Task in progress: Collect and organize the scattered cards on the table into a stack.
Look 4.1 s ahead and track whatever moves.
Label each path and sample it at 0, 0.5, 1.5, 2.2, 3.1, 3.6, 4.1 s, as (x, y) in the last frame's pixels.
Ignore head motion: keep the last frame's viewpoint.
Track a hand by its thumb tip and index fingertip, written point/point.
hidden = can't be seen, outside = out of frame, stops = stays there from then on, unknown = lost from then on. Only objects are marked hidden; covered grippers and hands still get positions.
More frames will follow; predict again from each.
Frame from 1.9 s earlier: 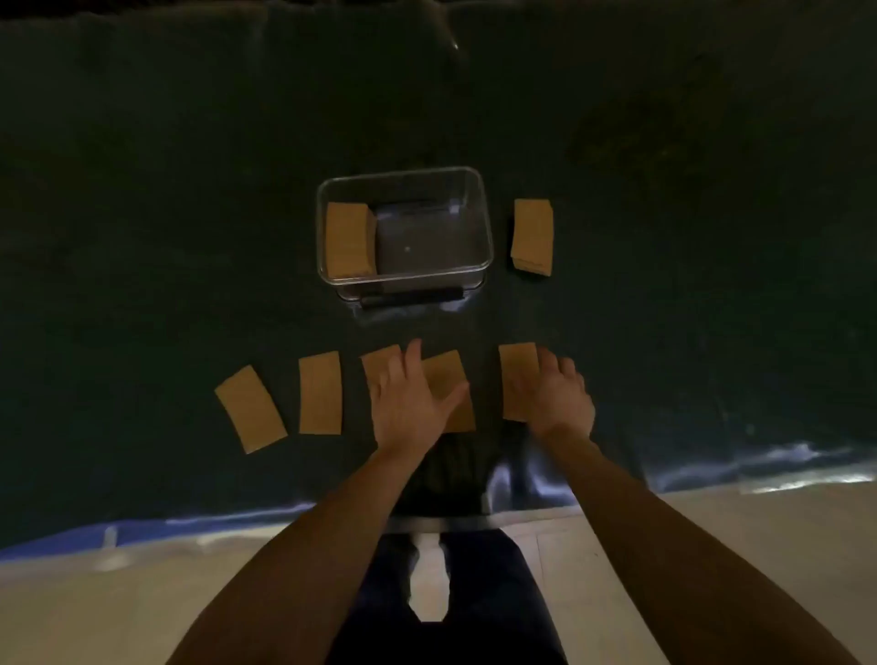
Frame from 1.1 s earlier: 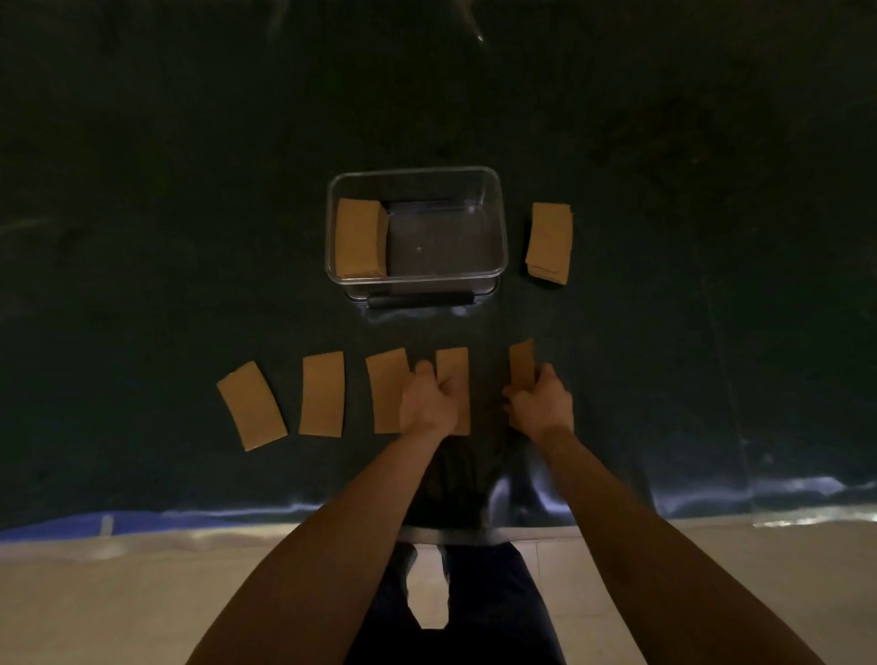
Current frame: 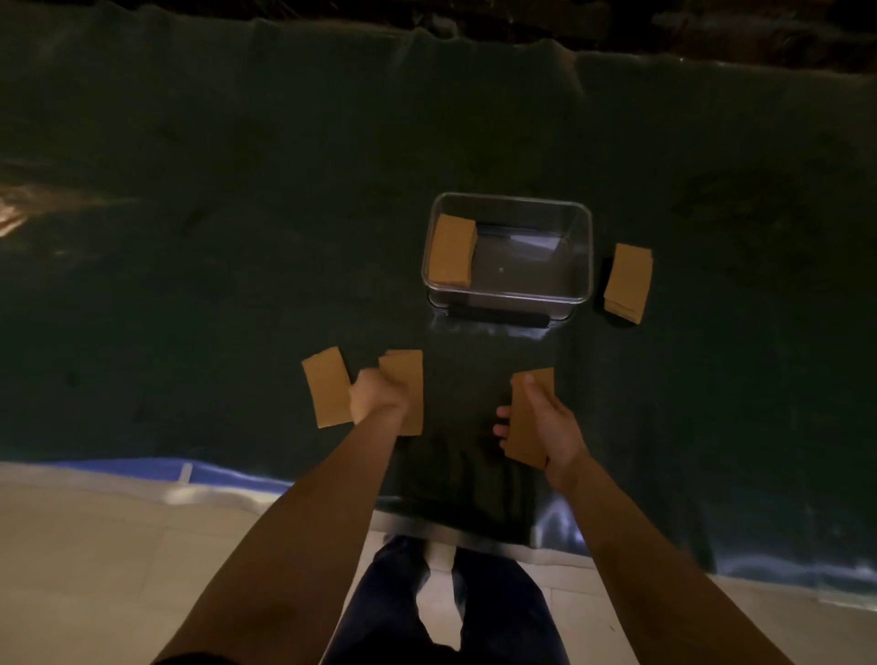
brown cardboard card: (529, 417) (510, 410) hidden hidden hidden hidden hidden
brown cardboard card: (403, 389) (466, 405) hidden hidden hidden hidden hidden
brown cardboard card: (327, 387) (327, 387) (327, 387) (327, 387) (338, 388) (345, 393) (435, 395)
left hand: (392, 384)/(382, 384) (478, 400)/(464, 383) (465, 374)/(462, 347) (444, 382)/(433, 337) (351, 370)/(318, 342) (335, 363)/(332, 358) (419, 356)/(418, 350)
right hand: (525, 378)/(515, 389) (486, 371)/(473, 382) (409, 409)/(424, 371) (386, 418)/(398, 380) (422, 385)/(425, 369) (440, 372)/(439, 368) (413, 383)/(418, 373)

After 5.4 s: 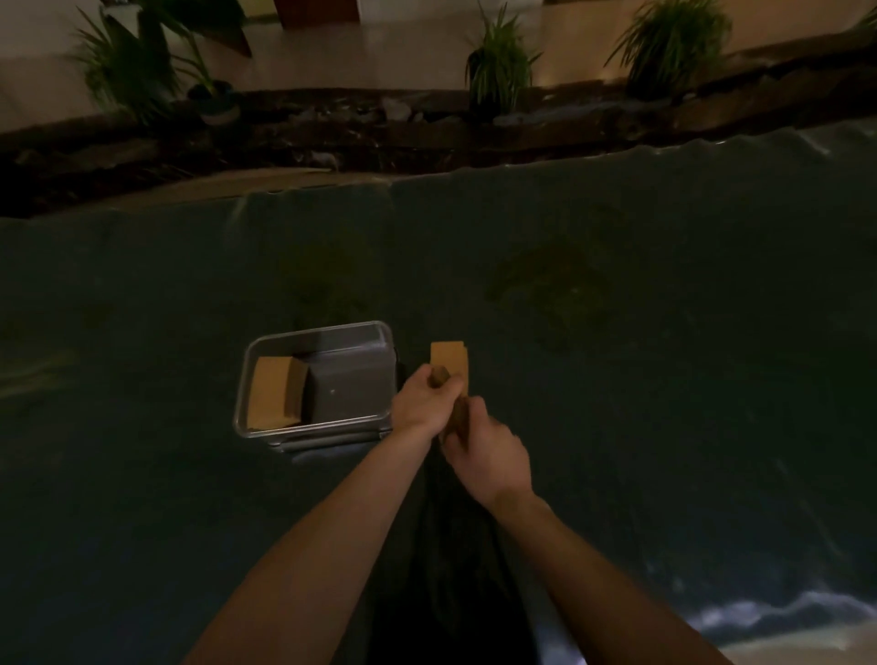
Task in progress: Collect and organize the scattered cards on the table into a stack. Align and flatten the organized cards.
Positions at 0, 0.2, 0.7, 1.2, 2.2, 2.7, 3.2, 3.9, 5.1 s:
stack of brown cardboard cards: (449, 365) (449, 365) (447, 377) (449, 378) (467, 390) (412, 401) (263, 511) (248, 550) (250, 546)
left hand: (460, 371)/(454, 378) (470, 349)/(443, 355) (429, 365)/(430, 355) (424, 367)/(426, 360) (451, 381)/(449, 385) (399, 408)/(403, 402) (201, 511)/(212, 489) (198, 550)/(198, 542) (161, 545)/(190, 523)
right hand: (451, 427)/(458, 409) (462, 403)/(466, 389) (458, 369)/(463, 368) (458, 368)/(459, 381) (466, 373)/(464, 384) (395, 397)/(417, 376) (239, 549)/(247, 485) (230, 585)/(224, 535) (223, 579)/(233, 533)

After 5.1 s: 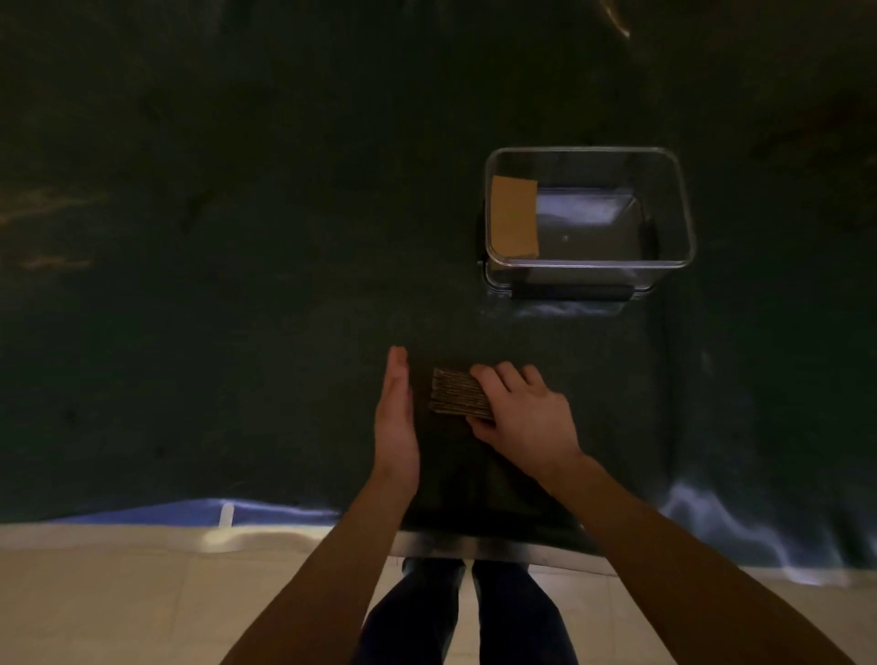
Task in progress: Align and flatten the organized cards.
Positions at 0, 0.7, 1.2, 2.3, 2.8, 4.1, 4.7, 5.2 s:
stack of brown cardboard cards: (466, 394) (458, 368) (454, 393) (446, 389) (440, 386) (443, 402) (453, 405) (460, 411)
left hand: (419, 369)/(420, 356) (491, 379)/(466, 333) (478, 400)/(458, 354) (409, 386)/(414, 360) (436, 387)/(393, 330) (414, 383)/(406, 360) (430, 437)/(438, 372) (427, 433)/(440, 388)
right hand: (472, 418)/(477, 373) (440, 396)/(453, 360) (441, 409)/(449, 379) (420, 409)/(444, 372) (426, 405)/(446, 372) (448, 428)/(459, 387) (447, 428)/(460, 385) (485, 454)/(545, 395)

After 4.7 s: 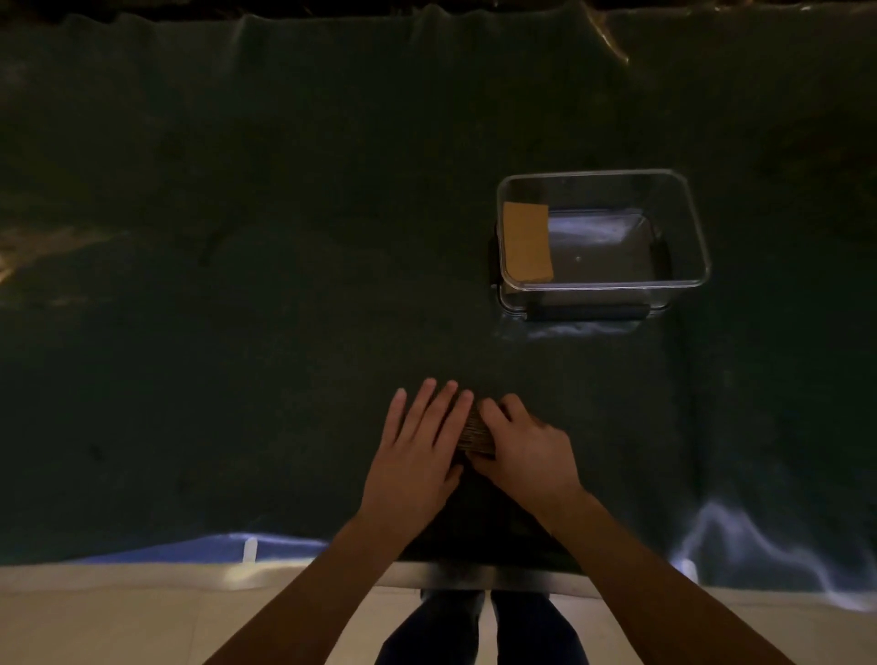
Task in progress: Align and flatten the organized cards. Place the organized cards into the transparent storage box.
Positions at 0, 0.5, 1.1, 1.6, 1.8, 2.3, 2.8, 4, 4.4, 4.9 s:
stack of brown cardboard cards: (474, 431) (481, 436) (473, 432) (464, 428) (464, 434) (469, 423) (469, 422) (676, 253) (718, 217) (657, 206)
left hand: (452, 463)/(458, 397) (449, 459)/(460, 413) (451, 457)/(465, 410) (432, 452)/(441, 411) (435, 456)/(439, 416) (441, 451)/(443, 405) (444, 448)/(439, 408) (696, 209)/(656, 218) (726, 190)/(675, 196) (658, 182)/(623, 190)
right hand: (469, 454)/(480, 410) (510, 481)/(567, 418) (470, 454)/(486, 398) (480, 455)/(494, 408) (486, 457)/(492, 411) (495, 452)/(499, 399) (492, 450)/(498, 408) (705, 198)/(681, 219) (740, 165)/(713, 185) (725, 152)/(703, 169)

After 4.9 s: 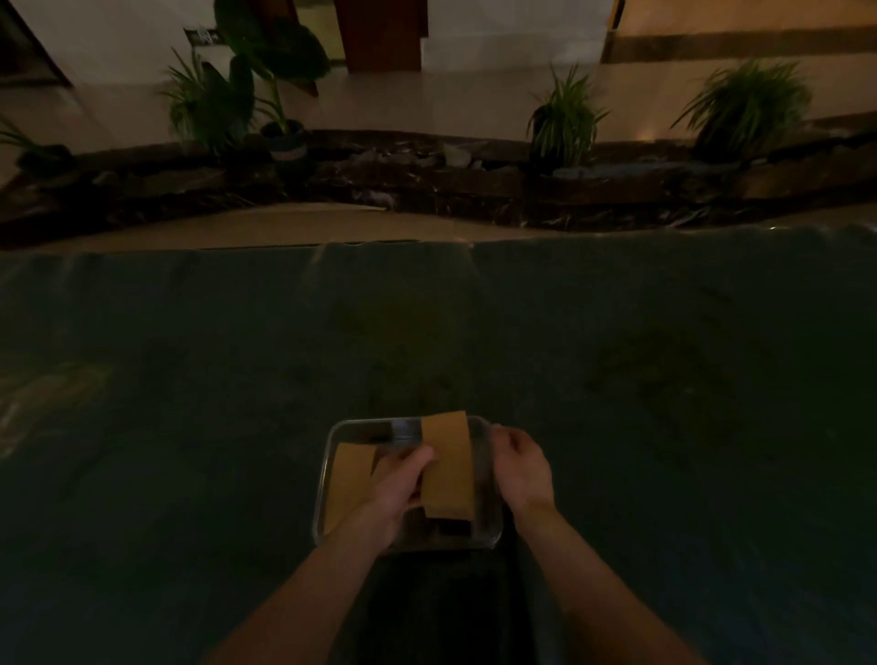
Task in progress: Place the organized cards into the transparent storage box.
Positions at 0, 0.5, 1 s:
stack of brown cardboard cards: (448, 466) (460, 484) (470, 484)
left hand: (439, 451)/(426, 444) (452, 471)/(443, 464) (461, 473)/(460, 472)
right hand: (495, 423)/(487, 431) (494, 454)/(488, 447) (495, 455)/(489, 446)

